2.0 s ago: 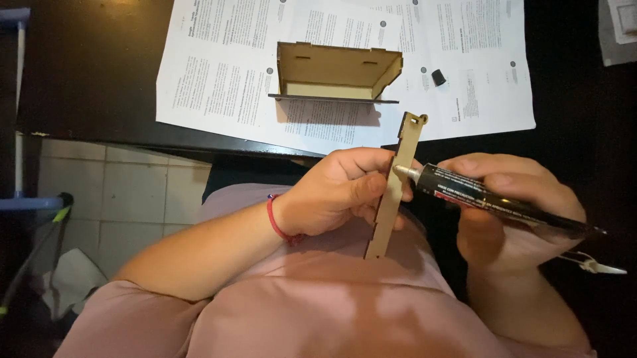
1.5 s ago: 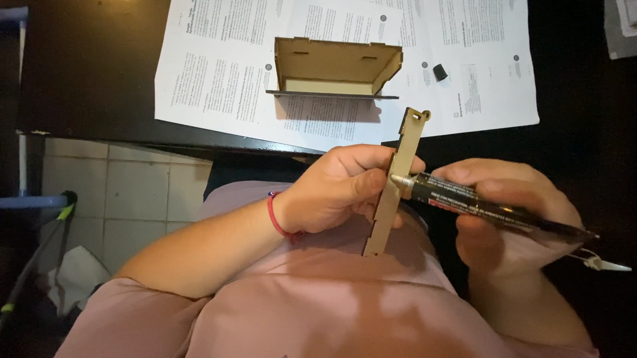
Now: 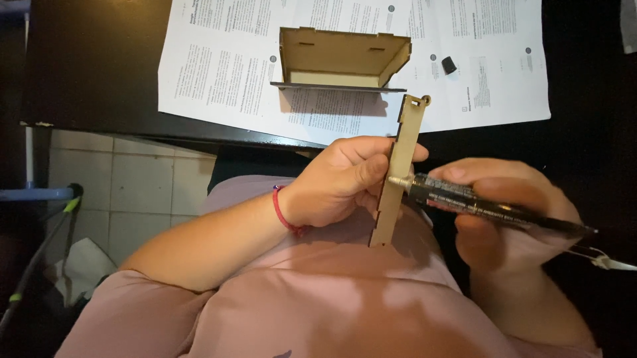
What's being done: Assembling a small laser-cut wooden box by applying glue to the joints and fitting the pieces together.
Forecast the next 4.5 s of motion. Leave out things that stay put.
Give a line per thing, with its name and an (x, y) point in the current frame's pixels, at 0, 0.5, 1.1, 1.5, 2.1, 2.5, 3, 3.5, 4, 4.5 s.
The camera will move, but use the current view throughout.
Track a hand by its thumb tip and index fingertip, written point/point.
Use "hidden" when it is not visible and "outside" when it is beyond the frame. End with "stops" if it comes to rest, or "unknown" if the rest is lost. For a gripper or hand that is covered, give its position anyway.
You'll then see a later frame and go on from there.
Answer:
long notched wooden panel with ring: (398, 172) (399, 169) (396, 164) (395, 161) (399, 119) (401, 122) (398, 120) (401, 120) (391, 112) (387, 115)
black glue tube: (488, 206) (488, 203) (477, 219) (479, 217) (506, 257) (498, 257) (500, 260) (549, 259) (484, 255) (467, 254)
left hand: (385, 159)/(424, 155) (384, 156)/(424, 152) (381, 150)/(420, 145) (378, 146)/(420, 142) (375, 108)/(425, 91) (378, 113)/(425, 94) (374, 111)/(423, 92) (386, 116)/(417, 91) (397, 123)/(395, 98) (394, 123)/(395, 101)
right hand: (464, 218)/(477, 184) (464, 219)/(479, 184) (458, 225)/(461, 199) (462, 225)/(471, 199) (484, 266)/(500, 229) (478, 267)/(483, 233) (479, 268)/(480, 232) (560, 296)/(569, 242) (462, 270)/(500, 246) (434, 253)/(461, 236)

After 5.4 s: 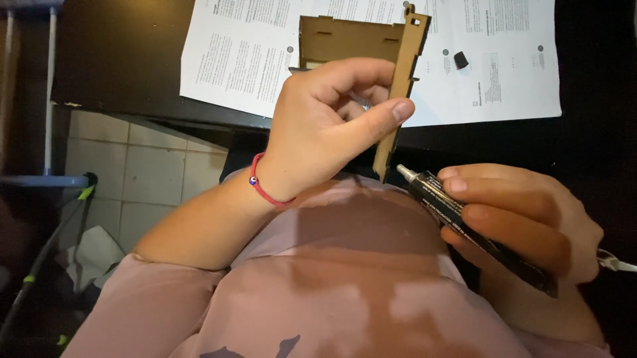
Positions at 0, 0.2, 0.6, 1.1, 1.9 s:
long notched wooden panel with ring: (400, 96) (398, 97) (397, 101) (360, 100) (263, 75)
black glue tube: (471, 228) (472, 228) (512, 238) (541, 220) (535, 203)
left hand: (406, 106)/(407, 88) (407, 107)/(405, 90) (393, 117)/(407, 84) (356, 113)/(371, 81) (249, 85)/(274, 47)
right hand: (445, 229)/(469, 211) (446, 230)/(473, 207) (497, 250)/(506, 218) (531, 239)/(558, 207) (540, 218)/(531, 188)

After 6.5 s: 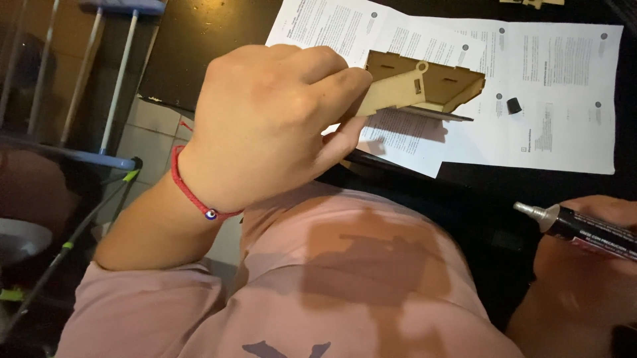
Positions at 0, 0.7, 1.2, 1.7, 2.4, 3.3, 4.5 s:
long notched wooden panel with ring: (363, 99) (375, 106) (341, 114) (309, 92) (311, 89) (358, 171) (433, 149)
black glue tube: hidden (596, 156) (582, 148) (557, 154) (507, 201) (461, 158) (530, 201)
left hand: (362, 104)/(342, 103) (359, 124)/(376, 105) (317, 125)/(366, 91) (289, 101)/(326, 67) (293, 92)/(330, 62) (337, 186)/(384, 179) (340, 147)/(375, 124)

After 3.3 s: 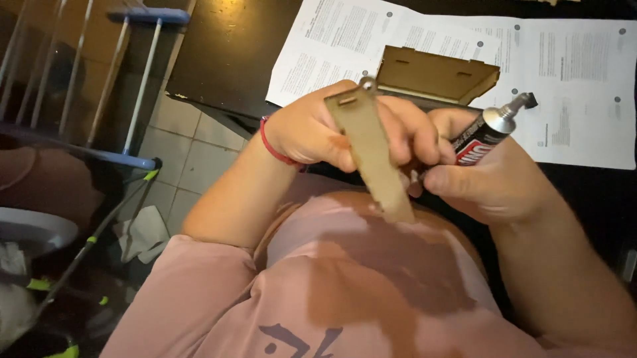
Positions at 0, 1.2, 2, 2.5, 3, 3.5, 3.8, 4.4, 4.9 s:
long notched wooden panel with ring: (373, 154) (446, 138) (513, 52) (492, 53) (482, 54) (483, 61) (612, 20) outside outside
black glue tube: (473, 144) (542, 187) (588, 109) (561, 98) (541, 113) (570, 113) outside outside outside
left hand: (353, 168)/(398, 163) (355, 137)/(389, 116) (302, 82)/(303, 102) (359, 98)/(352, 95) (360, 99)/(354, 93) (350, 93)/(345, 97) (339, 88)/(338, 93) (342, 89)/(341, 97) (345, 90)/(343, 97)
right hand: (424, 183)/(443, 167) (453, 162)/(505, 191) (536, 76)/(578, 106) (514, 74)/(546, 94) (508, 63)/(538, 87) (513, 79)/(562, 98) (599, 89)/(572, 74) (614, 90)/(597, 73) (613, 91)/(597, 70)

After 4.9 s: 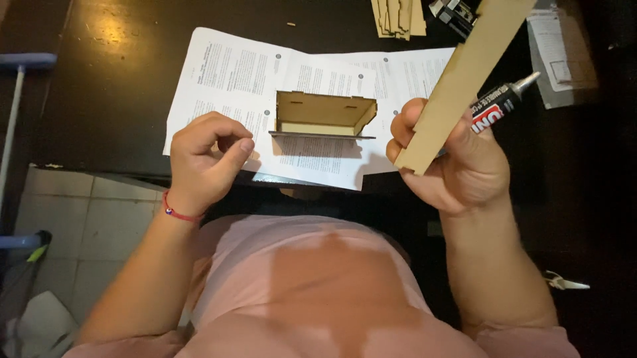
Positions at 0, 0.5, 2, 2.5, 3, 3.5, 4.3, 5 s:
long notched wooden panel with ring: (461, 78) (458, 78) (511, 142) (483, 134) (365, 109) (341, 122) (319, 164) (346, 201)
black glue tube: (490, 108) (489, 109) (494, 127) (506, 143) (420, 147) (397, 169) (384, 231) (413, 171)
left hand: (248, 138)/(248, 145) (249, 138)/(248, 146) (249, 139)/(249, 147) (250, 137)/(251, 145) (251, 139)/(252, 148) (255, 153)/(258, 166) (327, 174)/(317, 170) (345, 212)/(332, 214)
right hand: (452, 125)/(438, 110) (449, 128)/(439, 112) (458, 189)/(468, 163) (454, 176)/(458, 167) (390, 120)/(410, 135) (367, 134)/(393, 147) (355, 187)/(391, 200) (408, 164)/(414, 170)

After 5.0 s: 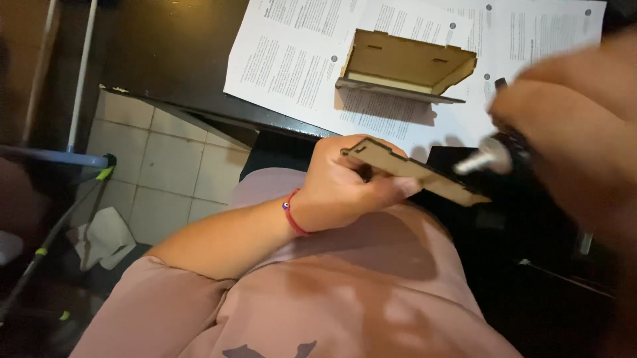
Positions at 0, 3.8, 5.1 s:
long notched wooden panel with ring: (418, 172) (398, 166) (400, 227)
black glue tube: (508, 149) hidden (560, 179)
left hand: (414, 184)/(397, 184) (395, 172)/(368, 182) (377, 201)/(381, 215)

